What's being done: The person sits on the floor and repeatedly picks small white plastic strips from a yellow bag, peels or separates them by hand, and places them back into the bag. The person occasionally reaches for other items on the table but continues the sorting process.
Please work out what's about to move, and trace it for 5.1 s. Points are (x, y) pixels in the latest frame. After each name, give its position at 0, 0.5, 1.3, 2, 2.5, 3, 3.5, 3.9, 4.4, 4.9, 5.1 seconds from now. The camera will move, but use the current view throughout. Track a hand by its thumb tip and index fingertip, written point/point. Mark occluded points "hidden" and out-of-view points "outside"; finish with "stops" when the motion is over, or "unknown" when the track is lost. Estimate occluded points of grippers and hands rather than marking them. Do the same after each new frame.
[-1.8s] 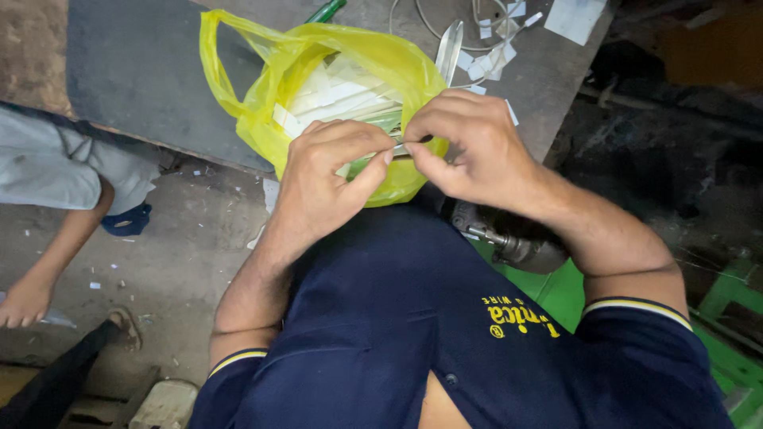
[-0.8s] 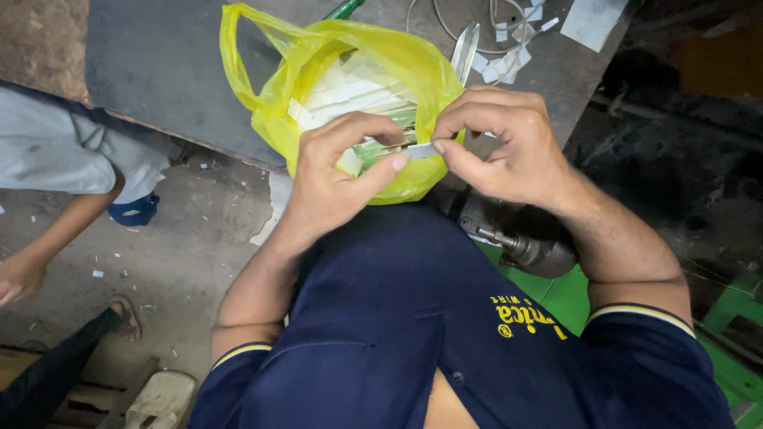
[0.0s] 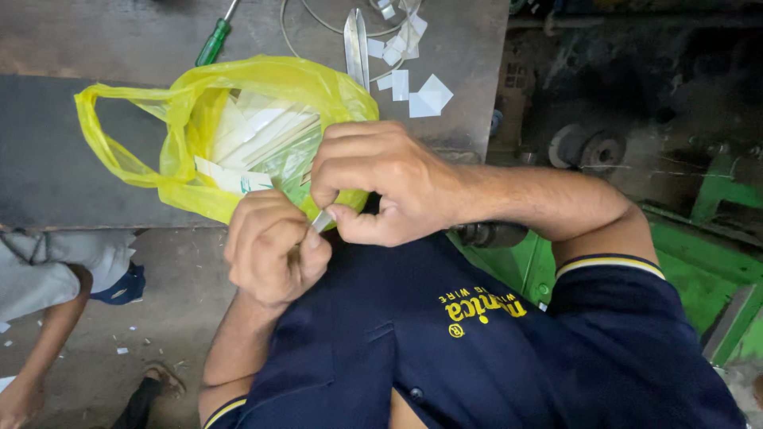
yellow plastic bag of white strips: (265, 137) (265, 137) (265, 137) (279, 168) (283, 164) (282, 163) (268, 178) (276, 163) (264, 175) (247, 172) (247, 172)
small white plastic piece: (322, 220) (322, 204) hidden hidden hidden hidden hidden hidden hidden hidden hidden
bunch of white plastic strips: hidden hidden hidden hidden hidden hidden hidden hidden (215, 150) (245, 163) (234, 156)
small white plastic square: hidden hidden hidden hidden hidden hidden hidden hidden hidden (269, 184) (282, 176)
left hand: (314, 220)/(297, 228) (324, 196)/(309, 199) (300, 123)/(297, 100) (276, 187)/(243, 160) (264, 168)/(246, 146) (276, 153)/(261, 132) (258, 197)/(212, 145) (230, 143)/(227, 107) (211, 161)/(198, 138) (251, 186)/(236, 151) (239, 180)/(223, 148)
right hand: (337, 206)/(334, 197) (340, 204)/(338, 190) (349, 314)/(345, 300) (332, 313)/(306, 308) (320, 305)/(302, 299) (318, 302)/(301, 294) (319, 292)/(300, 283) (314, 295)/(299, 286) (317, 288)/(301, 276) (290, 189)/(284, 156) (287, 162)/(280, 137)

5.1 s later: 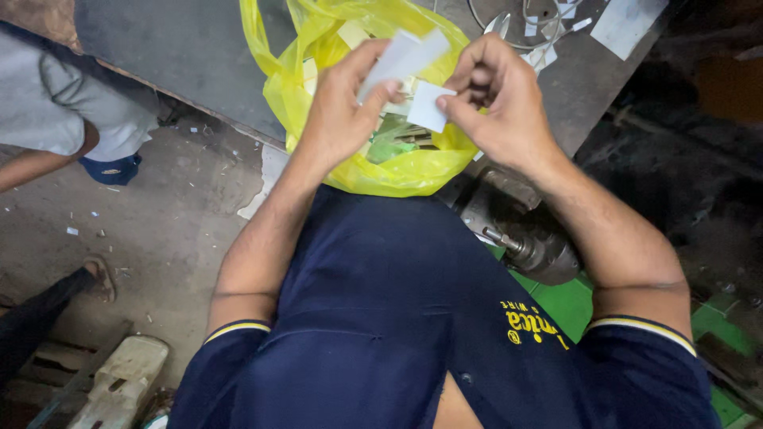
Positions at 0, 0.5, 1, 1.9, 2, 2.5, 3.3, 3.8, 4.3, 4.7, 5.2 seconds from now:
small white plastic square: (429, 106) (432, 116) (440, 146) (465, 190) (463, 193) hidden hidden hidden (231, 274) (207, 280) (220, 275)
left hand: (391, 85)/(399, 49) (417, 110)/(415, 105) (429, 152)/(429, 140) (455, 204)/(458, 188) (452, 205)/(452, 191) (399, 226)/(395, 213) (362, 313)/(364, 286) (188, 339)/(188, 323) (178, 325)/(182, 303) (149, 311)/(150, 296) (173, 304)/(170, 291)
right hand: (442, 98)/(458, 72) (444, 110)/(442, 98) (453, 137)/(445, 129) (470, 187)/(475, 183) (471, 189)/(470, 181) (449, 171)/(450, 168) (381, 130)/(382, 134) (302, 153)/(307, 160) (262, 233)/(258, 231) (240, 236)/(234, 238) (245, 242)/(247, 243)

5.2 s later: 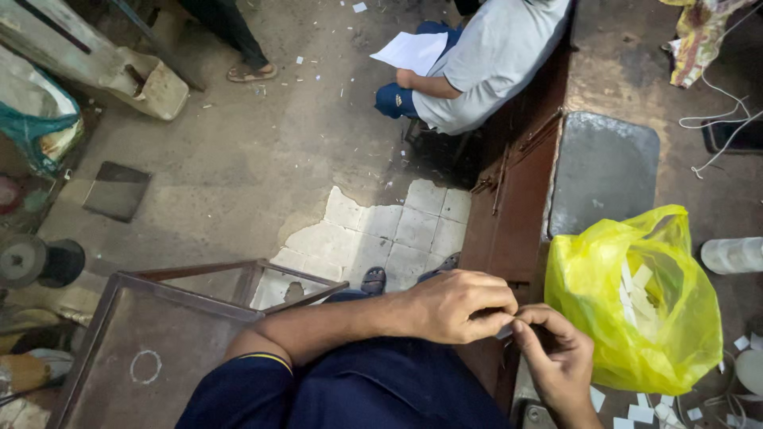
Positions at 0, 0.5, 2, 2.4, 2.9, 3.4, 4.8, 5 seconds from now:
yellow plastic bag of white strips: (634, 304) (634, 304) (634, 304) (634, 304) (634, 304) (634, 304) (589, 287) (597, 281)
small white plastic square: (507, 329) (502, 332) (513, 307) (507, 312) (511, 309) (532, 331) hidden hidden
left hand: (504, 322)/(507, 314) (501, 327)/(502, 320) (511, 307)/(512, 302) (505, 311)/(506, 307) (493, 293)/(495, 290) (521, 328)/(521, 323) (572, 284)/(591, 274) (565, 283)/(576, 275)
right hand: (516, 326)/(515, 327) (514, 333)/(509, 332) (515, 315)/(517, 314) (512, 319)/(516, 316) (530, 317)/(530, 315) (535, 336)/(540, 329) outside (616, 310)/(626, 295)

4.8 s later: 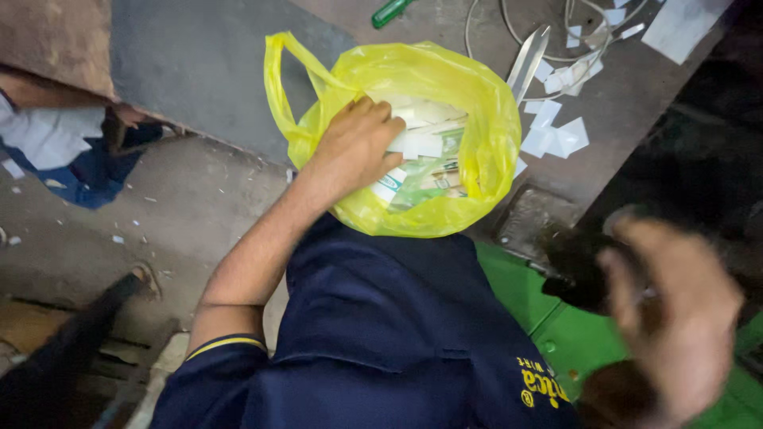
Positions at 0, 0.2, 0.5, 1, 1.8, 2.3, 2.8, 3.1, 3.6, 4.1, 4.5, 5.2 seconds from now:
yellow plastic bag of white strips: (411, 138) (410, 122) (414, 123) (408, 138) (396, 124) (401, 125) (401, 129) (401, 130) (398, 127) (395, 119) (396, 125) (405, 127)
white plastic rectangle: hidden hidden hidden (592, 137) (525, 133) stops
small white plastic square: hidden hidden hidden hidden hidden hidden hidden hidden hidden hidden (423, 114) (430, 130)
left hand: (398, 159)/(397, 128) (393, 166)/(392, 144) (370, 176)/(387, 136) (385, 166)/(375, 148) (373, 100)/(394, 79) (365, 123)/(372, 122) (355, 115)/(378, 103) (374, 143)/(413, 77) (371, 147)/(410, 74) (371, 153)/(400, 63) (399, 143)/(404, 82) (422, 136)/(425, 124)
right hand: (599, 259)/(613, 233) (425, 174)/(413, 152) (388, 103)/(387, 64) (596, 132)/(594, 127) (402, 152)/(453, 85) (434, 122)/(467, 81) (438, 143)/(437, 115) (423, 142)/(419, 143) (399, 162)/(426, 101) (382, 114)/(395, 75) (437, 110)/(435, 100) (441, 142)/(455, 121)

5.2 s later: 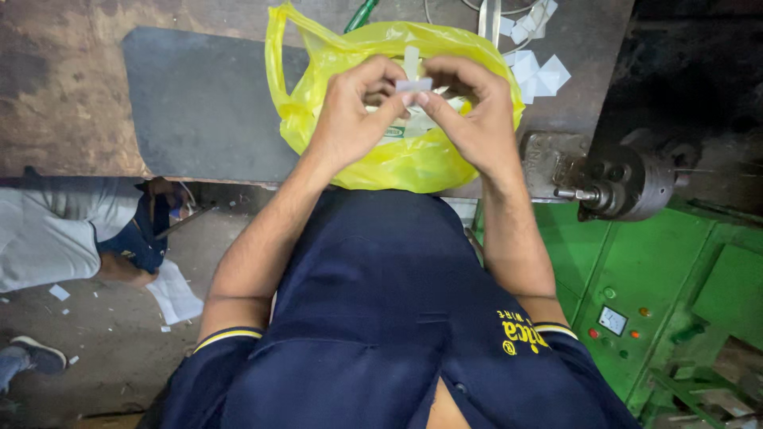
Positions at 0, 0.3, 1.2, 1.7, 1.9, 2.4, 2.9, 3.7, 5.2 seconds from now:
small white plastic square: (414, 87) (425, 117) (441, 143) (449, 171) (456, 182) (466, 186) (463, 189) (444, 178) (429, 170)
left hand: (408, 95)/(407, 83) (416, 110)/(418, 106) (433, 137)/(432, 132) (445, 171)/(444, 161) (445, 190)/(447, 176) (455, 197)/(465, 183) (456, 189)/(464, 175) (445, 170)/(443, 162) (426, 176)/(424, 166)
right hand: (427, 93)/(433, 69) (433, 112)/(439, 100) (449, 138)/(451, 128) (460, 171)/(456, 162) (462, 188)/(461, 176) (468, 187)/(472, 186) (467, 183)/(466, 182) (449, 172)/(447, 170) (431, 169)/(436, 167)

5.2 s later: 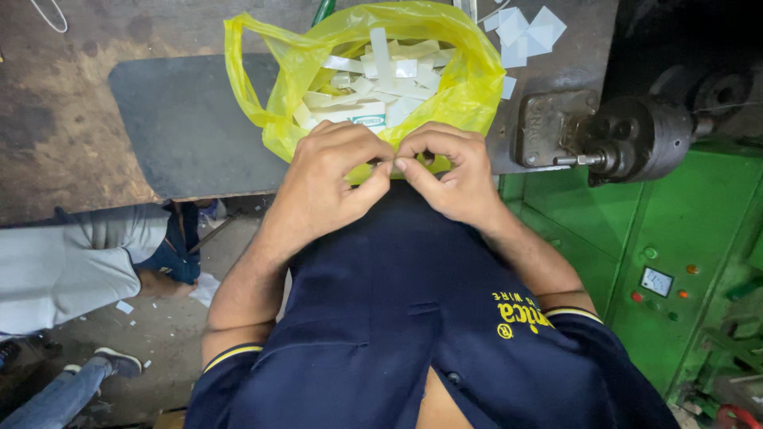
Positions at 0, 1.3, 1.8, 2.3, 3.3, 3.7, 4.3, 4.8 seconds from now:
small white plastic square: (395, 162) hidden hidden hidden (407, 143) (400, 131) (405, 91) hidden

